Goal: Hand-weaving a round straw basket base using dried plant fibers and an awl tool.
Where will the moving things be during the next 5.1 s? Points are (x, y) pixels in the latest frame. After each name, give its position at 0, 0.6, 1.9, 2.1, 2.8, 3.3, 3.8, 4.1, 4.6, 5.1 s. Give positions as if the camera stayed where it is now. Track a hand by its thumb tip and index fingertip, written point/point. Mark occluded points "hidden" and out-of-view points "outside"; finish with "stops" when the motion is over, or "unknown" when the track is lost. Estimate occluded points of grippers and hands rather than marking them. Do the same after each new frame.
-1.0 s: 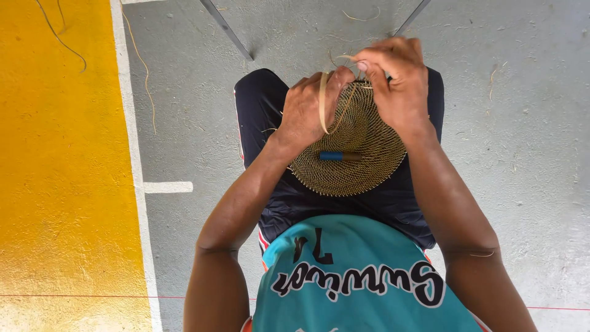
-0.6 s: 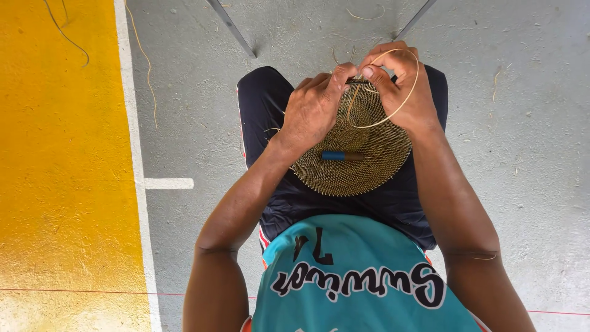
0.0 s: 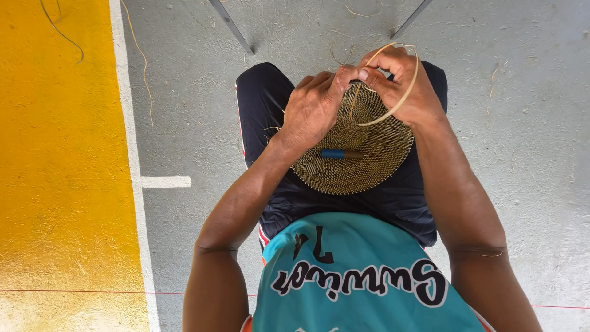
round woven straw basket base: (352, 136) (354, 139) (350, 139) (349, 136) (352, 133) (352, 136) (354, 137) (350, 131) (351, 131) (347, 125)
long pale plant fiber weaving strand: (404, 98) (391, 96) (348, 77) (330, 65) (392, 100) (346, 64) (350, 40) (351, 28) (350, 103) (317, 189)
left hand: (344, 86)/(353, 68) (350, 84)/(349, 74) (347, 91)/(358, 76) (332, 81)/(353, 68) (334, 73)/(350, 54) (335, 84)/(351, 67) (336, 80)/(359, 62) (333, 71)/(353, 57) (330, 73)/(349, 55) (327, 62)/(342, 47)
right hand: (357, 74)/(361, 76) (360, 71)/(364, 73) (350, 52)/(347, 52) (371, 52)/(378, 45) (332, 152)/(328, 136) (364, 123)/(353, 121) unknown

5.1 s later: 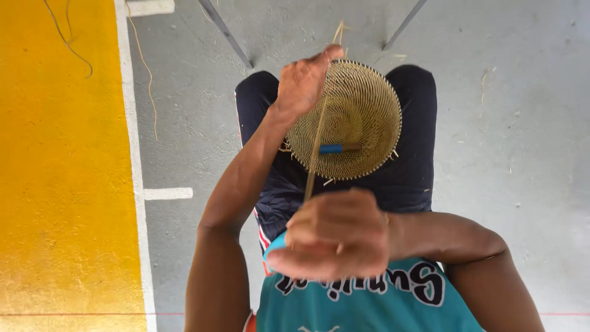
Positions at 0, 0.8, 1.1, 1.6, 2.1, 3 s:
long pale plant fiber weaving strand: (315, 152) (383, 100) (382, 98) (373, 53) (351, 58) hidden
left hand: (323, 62)/(336, 47) (331, 75)/(342, 62) (333, 75)/(341, 61) (339, 70)/(337, 66) (336, 68)/(334, 65) (331, 78)/(352, 66)
right hand: (280, 234)/(284, 220) (362, 46)/(367, 43) (360, 51)/(364, 47) (363, 91)/(354, 81) (325, 133)/(326, 115) unknown

